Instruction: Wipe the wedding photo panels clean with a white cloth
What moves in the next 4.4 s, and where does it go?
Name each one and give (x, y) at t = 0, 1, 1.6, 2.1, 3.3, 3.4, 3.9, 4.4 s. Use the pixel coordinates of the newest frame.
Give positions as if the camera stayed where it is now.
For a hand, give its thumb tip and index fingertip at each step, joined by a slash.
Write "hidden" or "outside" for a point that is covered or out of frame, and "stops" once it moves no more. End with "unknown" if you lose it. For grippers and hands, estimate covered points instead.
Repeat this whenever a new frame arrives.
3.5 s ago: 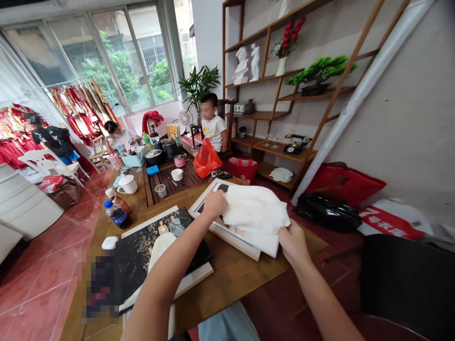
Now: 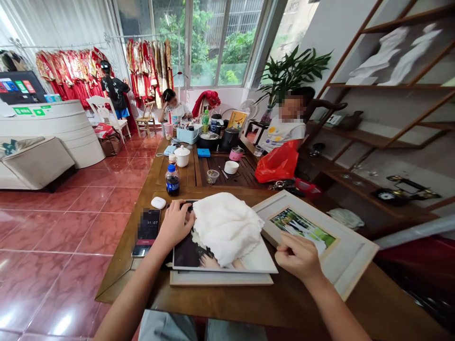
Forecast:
white cloth: (227, 225) (223, 241) (233, 216) (245, 239) (234, 217) (236, 221) (249, 238) (243, 225)
right hand: (282, 250)/(290, 259) (225, 273)/(205, 233) (229, 234)/(219, 211) (242, 261)/(228, 231) (231, 235)/(220, 212) (231, 238)/(221, 214) (240, 256)/(228, 229) (235, 241)/(227, 217)

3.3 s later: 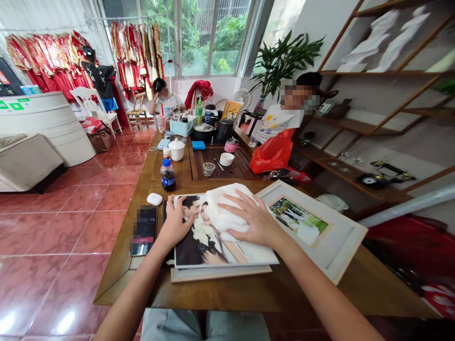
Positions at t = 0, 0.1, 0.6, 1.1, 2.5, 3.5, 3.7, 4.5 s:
white cloth: (232, 210) (234, 213) (247, 230) (241, 218) (247, 232) (255, 241) (264, 242) (234, 243)
left hand: (192, 213)/(186, 199) (192, 213)/(185, 198) (192, 214)/(186, 197) (192, 214)/(184, 197) (182, 204)/(180, 193) stops
right hand: (230, 228)/(218, 206) (230, 232)/(219, 208) (239, 249)/(227, 222) (233, 234)/(225, 210) (238, 249)/(226, 224) (233, 255)/(228, 234) (247, 252)/(243, 231) (216, 259)/(212, 235)

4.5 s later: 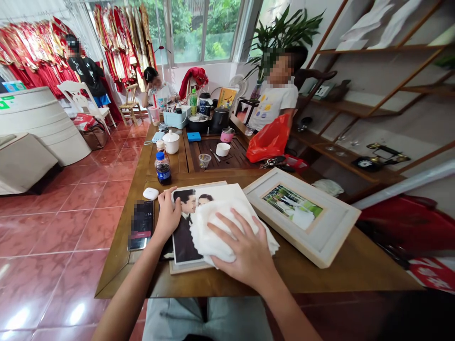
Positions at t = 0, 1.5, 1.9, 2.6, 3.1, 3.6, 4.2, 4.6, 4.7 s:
white cloth: (229, 232) (228, 230) (225, 231) (214, 232) (250, 227) (218, 231) (227, 231) (241, 227) (249, 226)
right hand: (212, 249)/(207, 226) (211, 247)/(207, 223) (207, 250)/(204, 226) (192, 259)/(192, 228) (227, 237)/(224, 217) (202, 252)/(197, 228) (205, 246)/(204, 223) (221, 239)/(217, 219) (227, 236)/(224, 217)

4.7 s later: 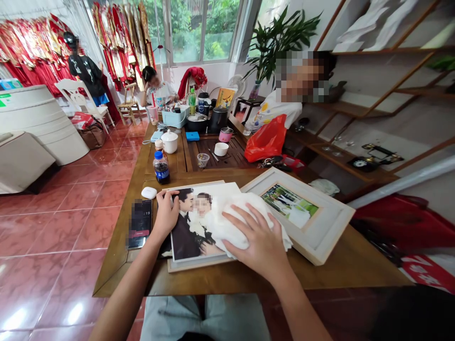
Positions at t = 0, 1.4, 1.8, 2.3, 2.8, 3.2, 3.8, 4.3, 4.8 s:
white cloth: (247, 224) (213, 210) (232, 211) (231, 202) (208, 199) (224, 199) (229, 202) (232, 210) (226, 219)
right hand: (226, 235)/(222, 216) (197, 222)/(198, 202) (211, 215)/(212, 196) (210, 209)/(212, 192) (190, 208)/(192, 189) (202, 205)/(205, 187) (209, 209)/(210, 190) (213, 216)/(212, 196) (209, 231)/(205, 208)

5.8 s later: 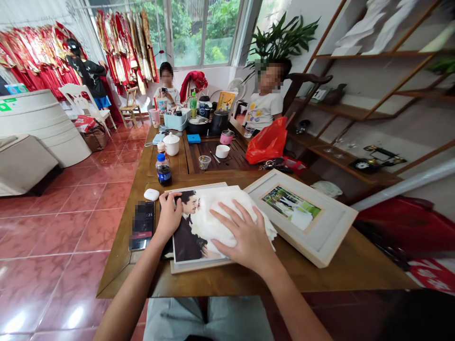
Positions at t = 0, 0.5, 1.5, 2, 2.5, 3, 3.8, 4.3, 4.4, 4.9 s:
white cloth: (230, 221) (231, 225) (251, 225) (217, 233) (233, 229) (239, 223) (235, 209) (210, 203) (214, 205) (220, 207)
right hand: (215, 235)/(209, 213) (220, 239)/(212, 216) (231, 236)/(226, 214) (208, 259)/(196, 231) (218, 244)/(212, 220) (220, 234)/(217, 211) (214, 217)/(215, 197) (191, 218)/(193, 194) (195, 217)/(196, 194) (200, 219)/(201, 196)

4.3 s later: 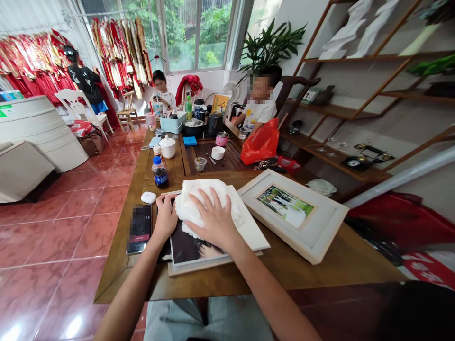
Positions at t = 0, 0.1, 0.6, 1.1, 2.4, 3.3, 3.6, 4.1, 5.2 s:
white cloth: (206, 205) (210, 206) (216, 208) (221, 205) (208, 228) (218, 233) (220, 206) (237, 228) (242, 207)
right hand: (188, 219)/(190, 195) (191, 218)/(193, 196) (197, 220)/(197, 197) (202, 217)/(202, 196) (201, 250)/(188, 225) (210, 254)/(198, 227) (206, 223)/(200, 201) (221, 244)/(214, 220) (223, 215)/(222, 196)

